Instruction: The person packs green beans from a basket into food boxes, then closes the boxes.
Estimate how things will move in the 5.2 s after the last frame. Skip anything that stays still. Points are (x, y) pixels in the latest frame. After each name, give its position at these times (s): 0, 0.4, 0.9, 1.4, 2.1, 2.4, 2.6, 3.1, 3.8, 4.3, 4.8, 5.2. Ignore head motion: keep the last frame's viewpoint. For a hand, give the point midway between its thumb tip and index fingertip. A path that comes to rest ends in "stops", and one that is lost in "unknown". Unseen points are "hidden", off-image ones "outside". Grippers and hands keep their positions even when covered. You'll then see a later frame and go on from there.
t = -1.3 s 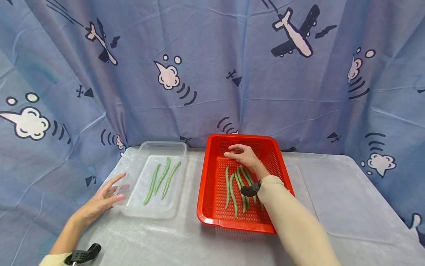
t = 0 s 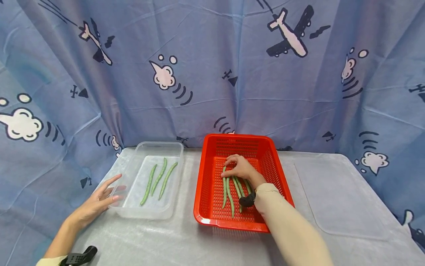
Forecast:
green bean: (224, 188) (225, 188) (223, 186) (224, 181) (226, 169) (224, 162) (223, 157) (216, 151) (189, 145) (166, 158) (153, 175) (156, 180)
right hand: (230, 170) (230, 170) (226, 169) (227, 163) (230, 148) (229, 141) (228, 136) (221, 129) (196, 125) (174, 135) (159, 153) (159, 152)

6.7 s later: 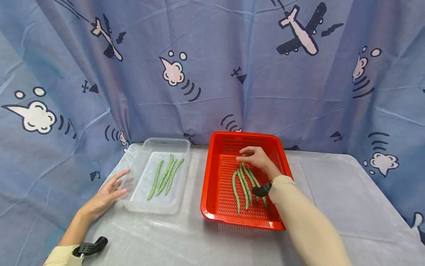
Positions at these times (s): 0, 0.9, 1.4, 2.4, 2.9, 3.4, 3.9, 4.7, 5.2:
green bean: (252, 182) (253, 182) (252, 180) (247, 155) (235, 146) (207, 143) (183, 148) (165, 169) (179, 172)
right hand: (246, 156) (248, 165) (248, 163) (251, 134) (241, 123) (211, 120) (192, 126) (172, 145) (209, 132)

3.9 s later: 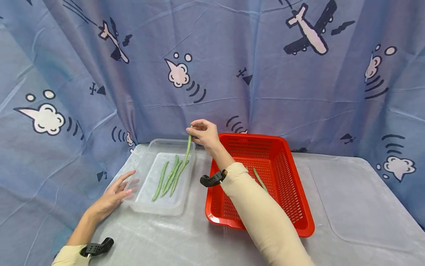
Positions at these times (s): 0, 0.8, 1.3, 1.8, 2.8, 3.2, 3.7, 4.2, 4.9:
green bean: (188, 150) (170, 171) (183, 174) stops
green bean: (253, 189) (253, 189) (253, 189) (253, 189) (253, 189) (253, 185) (248, 162) (228, 145) (186, 152)
right hand: (196, 128) (177, 147) (214, 133) (244, 150) (252, 169) (252, 164) (253, 139) (236, 121) (194, 128)

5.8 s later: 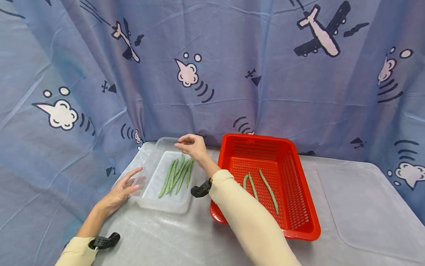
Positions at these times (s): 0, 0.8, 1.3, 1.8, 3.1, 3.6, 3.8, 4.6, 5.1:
green bean: (244, 185) (244, 185) (244, 185) (244, 185) (248, 197) (243, 197) (243, 193) (246, 173) (243, 164)
right hand: (185, 144) (253, 141) (258, 153) (261, 160) (252, 178) (251, 177) (251, 174) (252, 153) (252, 143)

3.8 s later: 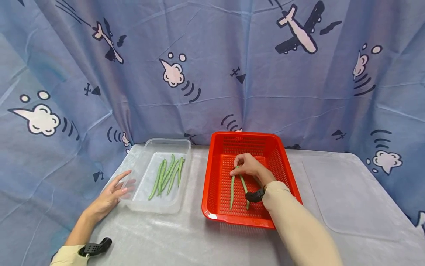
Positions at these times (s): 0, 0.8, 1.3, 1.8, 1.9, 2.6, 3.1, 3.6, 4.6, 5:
green bean: (232, 188) (234, 169) (232, 161) (220, 150) (217, 148) (187, 148) (163, 167) (164, 173) stops
right hand: (240, 171) (240, 150) (240, 140) (230, 129) (226, 126) (195, 127) (173, 146) (183, 138) (246, 146) (248, 155)

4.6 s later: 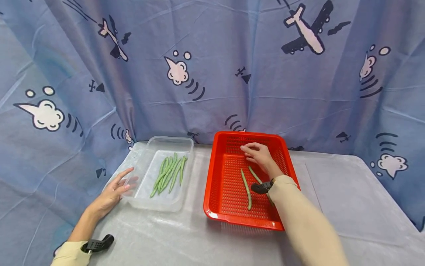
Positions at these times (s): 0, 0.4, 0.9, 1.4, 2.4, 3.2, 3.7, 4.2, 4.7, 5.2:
green bean: (247, 189) (247, 189) (247, 189) (247, 189) (254, 189) (247, 172) (244, 159) (232, 145) (210, 138) (181, 146)
right hand: (249, 147) (251, 156) (249, 164) (247, 172) (248, 173) (251, 155) (253, 141) (244, 127) (224, 120) (190, 128)

